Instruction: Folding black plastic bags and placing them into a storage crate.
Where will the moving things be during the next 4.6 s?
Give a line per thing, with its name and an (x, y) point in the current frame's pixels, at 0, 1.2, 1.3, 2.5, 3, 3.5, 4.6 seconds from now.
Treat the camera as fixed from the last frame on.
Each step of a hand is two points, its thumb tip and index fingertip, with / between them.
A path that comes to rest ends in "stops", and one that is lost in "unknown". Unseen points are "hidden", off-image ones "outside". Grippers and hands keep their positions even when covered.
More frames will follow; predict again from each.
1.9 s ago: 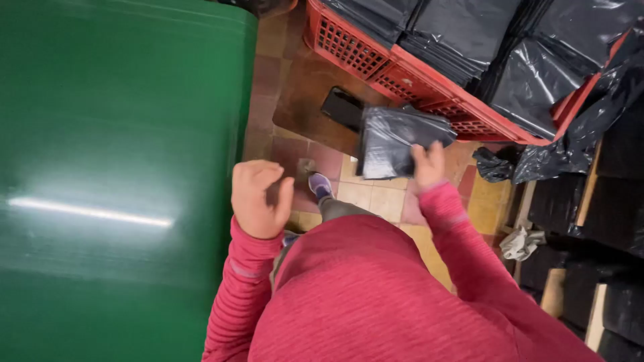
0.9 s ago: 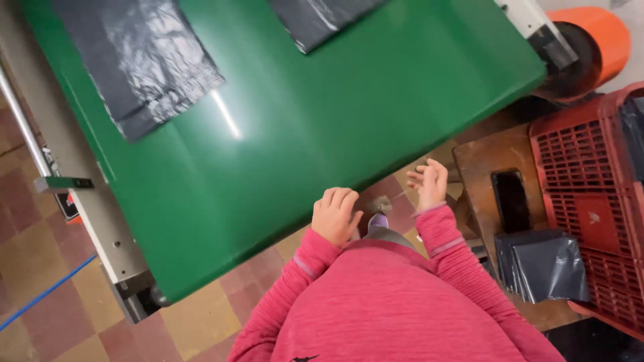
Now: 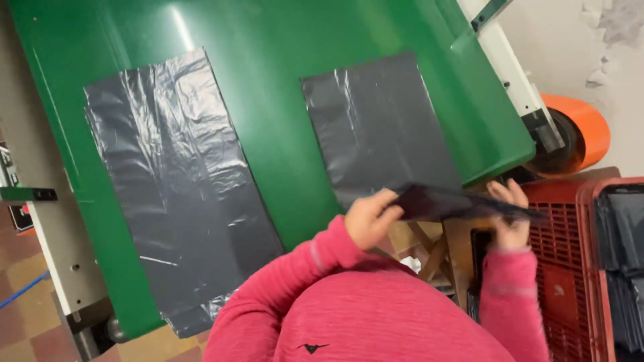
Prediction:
black plastic bag: (385, 146) (367, 107) (371, 104) (374, 137) (388, 123) (371, 134) (382, 148)
black plastic bag: (181, 189) (181, 189) (181, 189) (181, 189) (181, 189) (181, 189) (223, 152)
left hand: (401, 210)/(401, 200) (328, 100)/(346, 92) (287, 104)/(324, 101) (328, 122)/(324, 121) (329, 180)/(336, 152) (339, 123)/(347, 143) (175, 231)/(172, 224)
right hand: (488, 209)/(511, 183) (414, 80)/(412, 70) (426, 114)/(419, 106) (386, 123)/(398, 95) (363, 183)/(369, 148) (373, 171)/(372, 162) (257, 232)/(238, 195)

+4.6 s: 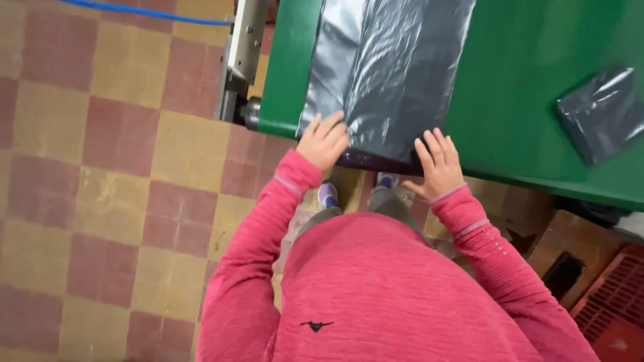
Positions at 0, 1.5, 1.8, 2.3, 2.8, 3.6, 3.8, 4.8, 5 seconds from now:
black plastic bag: (387, 80) (406, 125) (401, 125) (428, 119) (447, 142) outside outside outside outside
left hand: (341, 140)/(344, 133) (401, 63)/(400, 38) (334, 54)/(370, 77) (376, 140)/(379, 116) (438, 106)/(432, 130) outside outside outside (617, 334)/(638, 327)
right hand: (405, 182)/(419, 139) (463, 73)/(470, 57) (476, 112)/(479, 100) (478, 162)/(482, 149) (448, 176)/(447, 168) outside outside outside outside

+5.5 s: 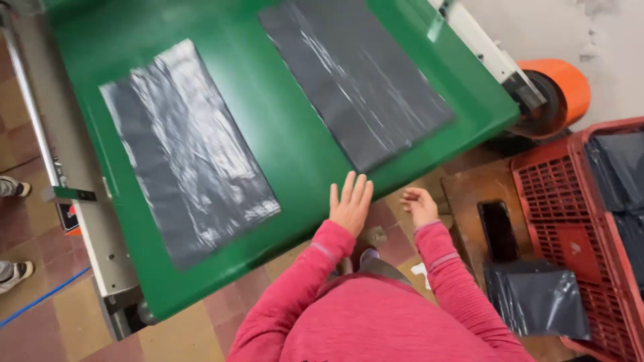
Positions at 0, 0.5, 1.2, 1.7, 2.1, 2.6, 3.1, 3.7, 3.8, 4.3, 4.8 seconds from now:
black plastic bag: (354, 75) (346, 141) (313, 111) (316, 112) (314, 109) (306, 128) (310, 132) (319, 148) (317, 148) (267, 180) (267, 180)
black plastic bag: (189, 153) (189, 153) (189, 153) (189, 153) (189, 153) (189, 153) (189, 153) (189, 153) (189, 153) (189, 153) (144, 209)
left hand: (363, 208)/(368, 183) (345, 209)/(347, 196) (249, 94)/(242, 91) (256, 98)/(247, 92) (282, 93)/(273, 85) (252, 142)/(250, 134) (286, 186)/(285, 180) (306, 136)/(295, 138) (306, 130)/(295, 134) (153, 288)/(155, 292) (133, 261)/(129, 239)
right hand: (410, 203)/(407, 191) (439, 200)/(454, 178) (350, 79)/(361, 65) (336, 64)/(336, 36) (337, 66)/(337, 46) (357, 136)/(348, 129) (318, 174)/(305, 152) (340, 163)/(333, 151) (345, 164)/(341, 158) (258, 256)/(255, 251) (247, 269)/(253, 274)

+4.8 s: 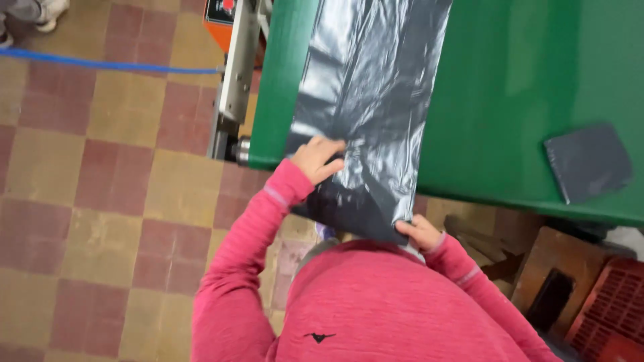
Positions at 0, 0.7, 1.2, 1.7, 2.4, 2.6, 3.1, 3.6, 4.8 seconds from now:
black plastic bag: (367, 116) (344, 98) (349, 72) (353, 91) (379, 124) (386, 124) (535, 153) outside outside
left hand: (341, 162)/(340, 138) (288, 113)/(281, 116) (339, 77)/(330, 62) (304, 89)/(286, 67) (348, 108)/(344, 115) (364, 101)/(350, 101) (522, 137)/(514, 126) outside/(643, 124) outside
right hand: (400, 220)/(396, 226) (403, 42)/(388, 46) (386, 43)/(389, 30) (391, 119)/(386, 109) (396, 140)/(395, 130) (404, 137)/(400, 137) (542, 168)/(575, 171) outside outside

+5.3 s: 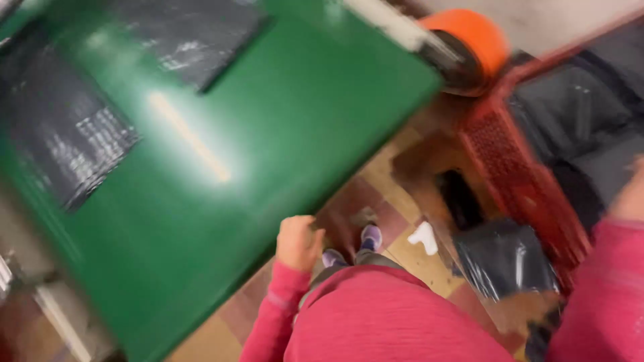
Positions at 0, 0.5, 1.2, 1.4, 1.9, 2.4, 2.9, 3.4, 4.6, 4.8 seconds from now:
black plastic bag: (191, 35) (191, 35) (231, 173) (231, 154) (218, 154) (222, 162) (237, 162) (251, 176) (214, 276) (214, 276)
black plastic bag: (62, 121) (62, 121) (62, 121) (62, 121) (62, 121) (62, 121) (62, 121) (62, 121) (44, 335) (53, 343)
left hand: (321, 229)/(313, 218) (300, 242)/(288, 217) (182, 173)/(184, 166) (181, 143)/(181, 142) (208, 153)/(193, 142) (188, 176)/(228, 156) (253, 213)/(252, 209) (250, 166)/(252, 176) (162, 358)/(126, 341) (150, 357)/(131, 345)

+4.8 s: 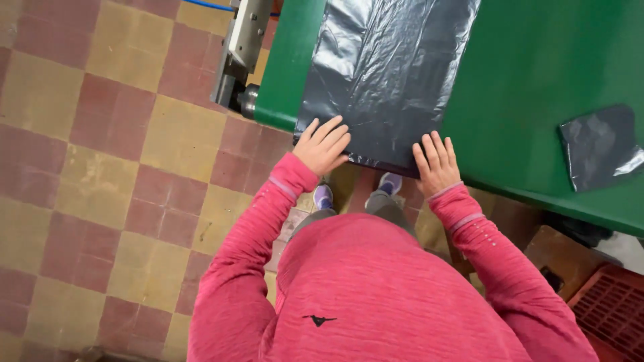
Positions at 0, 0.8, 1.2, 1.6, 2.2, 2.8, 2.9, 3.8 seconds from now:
black plastic bag: (387, 80) (391, 100) (390, 114) (394, 114) (407, 109) (433, 129) (437, 127) outside
left hand: (343, 158)/(347, 135) (316, 192)/(327, 180) (358, 46)/(352, 44) (389, 63)/(381, 56) (371, 133)/(367, 102) (430, 105)/(420, 104) (446, 109)/(427, 101) outside
right hand: (418, 169)/(415, 144) (429, 207)/(426, 197) (472, 72)/(478, 67) (451, 65)/(456, 51) (457, 145)/(457, 127) (459, 148)/(458, 140) (464, 144)/(460, 139) outside

